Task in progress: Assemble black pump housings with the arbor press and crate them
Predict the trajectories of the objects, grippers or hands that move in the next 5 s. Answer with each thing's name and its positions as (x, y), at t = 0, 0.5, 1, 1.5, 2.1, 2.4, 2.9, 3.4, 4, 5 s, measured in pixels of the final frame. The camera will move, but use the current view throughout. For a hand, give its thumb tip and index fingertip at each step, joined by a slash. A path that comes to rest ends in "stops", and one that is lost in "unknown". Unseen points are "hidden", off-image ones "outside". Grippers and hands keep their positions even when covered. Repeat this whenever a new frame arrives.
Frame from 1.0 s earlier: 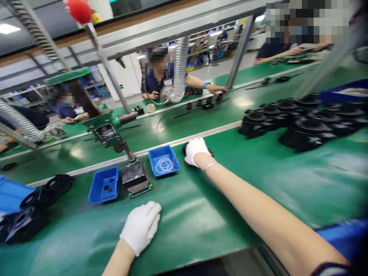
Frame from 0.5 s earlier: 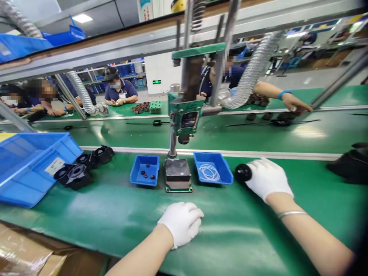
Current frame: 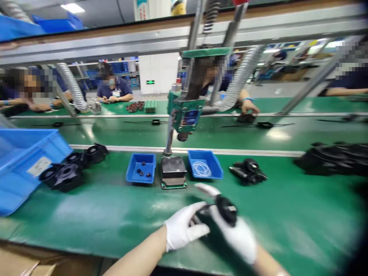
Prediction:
black impeller rotor with metal shaft: (223, 210) (195, 209) (199, 213) (197, 211) (197, 218) (197, 210) (198, 195) (193, 196) (194, 197) (197, 207)
left hand: (206, 228)/(204, 206) (193, 216)/(193, 210) (194, 220)/(194, 211) (193, 217)/(193, 210) (194, 222)/(194, 218) (188, 211)/(188, 203) (131, 176)/(127, 170) (137, 179)/(139, 173) (165, 195)/(160, 191) (158, 193)/(165, 201)
right hand: (208, 202)/(203, 187) (219, 222)/(209, 190) (210, 224)/(202, 198) (207, 219)/(201, 198) (212, 229)/(204, 213) (205, 219)/(205, 206) (209, 196)/(200, 187) (199, 196)/(196, 189) (200, 198)/(199, 189) (204, 217)/(208, 205)

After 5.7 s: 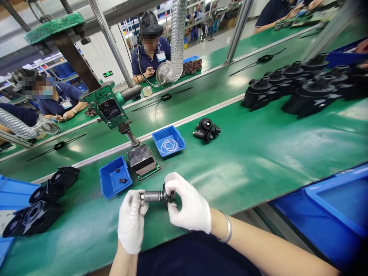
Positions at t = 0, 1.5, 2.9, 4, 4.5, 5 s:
black impeller rotor with metal shaft: (160, 196) (162, 198) (153, 184) (157, 183) (164, 182) (166, 211)
small black rubber bushing: (140, 197) (143, 199) (141, 182) (143, 182) (152, 178) hidden
black pump housing: (37, 219) (37, 219) (37, 219) (121, 218) (142, 212) (143, 211)
left hand: (138, 192)/(142, 194) (140, 207)/(132, 184) (73, 233)/(64, 220) (128, 220)/(120, 205) (149, 211)/(144, 212) unknown
right hand: (175, 206)/(169, 197) (172, 205)/(171, 195) (155, 181)/(159, 176) (163, 184)/(162, 175) (174, 180)/(170, 173) (181, 216)/(177, 202)

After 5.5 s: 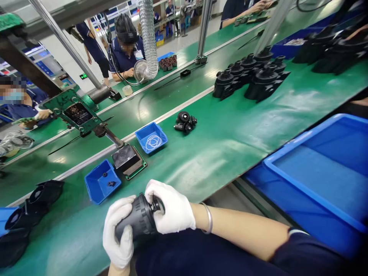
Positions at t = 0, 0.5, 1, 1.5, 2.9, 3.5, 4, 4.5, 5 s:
black impeller rotor with metal shaft: (153, 206) (133, 202) (140, 192) (139, 192) (145, 188) (133, 189) (140, 186) (137, 184) (137, 184)
black pump housing: (128, 209) (129, 207) (136, 200) (136, 198) (147, 192) (142, 204) (144, 191) stops
white O-ring seal: hidden hidden hidden hidden hidden hidden (149, 135) (141, 187) (141, 186)
right hand: (160, 216)/(153, 204) (144, 210)/(133, 194) (147, 207)/(137, 190) (150, 208)/(134, 181) (162, 169)/(155, 166) (153, 139)/(154, 138) (155, 134)/(154, 133) (151, 179)/(146, 182) (148, 180)/(144, 181)

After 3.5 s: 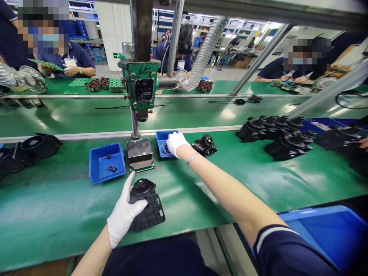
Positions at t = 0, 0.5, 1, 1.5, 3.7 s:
black pump housing: (145, 205) (148, 191) stops
white O-ring seal: hidden (170, 139) (147, 186) (147, 185) hidden
left hand: (147, 196)/(134, 173) (148, 203)/(136, 169) (136, 190)/(140, 185) (135, 189)/(139, 183) unknown
right hand: (168, 144)/(169, 143) (177, 140)/(176, 140) (159, 182)/(154, 184) (157, 182)/(153, 181) outside

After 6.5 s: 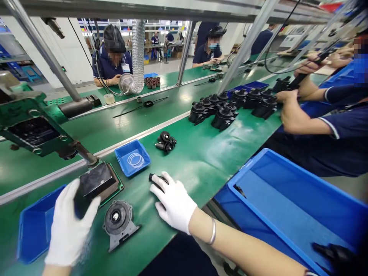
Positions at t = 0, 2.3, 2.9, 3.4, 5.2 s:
black pump housing: (120, 224) (120, 224) (115, 228) (112, 231) (85, 178)
black pump cover with nozzle: (158, 182) (149, 195) (115, 215) (113, 215) (83, 166)
arbor press lever with red knob: (51, 60) (51, 60) (51, 60) hidden (83, 76)
right hand: (159, 200)/(152, 188) (151, 201)/(144, 188) (117, 214)/(110, 200) (115, 220)/(108, 202) unknown

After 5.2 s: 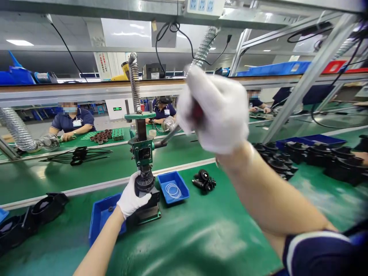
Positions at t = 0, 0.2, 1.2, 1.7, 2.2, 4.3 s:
black pump housing: (144, 190) (144, 189) (142, 190) (143, 199) (148, 256) (265, 177)
black pump cover with nozzle: (145, 180) (144, 180) (144, 180) (145, 188) (151, 239) (269, 169)
arbor press lever with red knob: (175, 130) (178, 134) (173, 129) (171, 127) (160, 119) hidden
left hand: (152, 194)/(142, 173) (151, 194)/(141, 173) (148, 195)/(140, 174) (148, 212)/(142, 182) (141, 267)/(146, 226) (215, 228)/(213, 217)
right hand: (174, 55)/(169, 100) (200, 100)/(194, 138) unknown

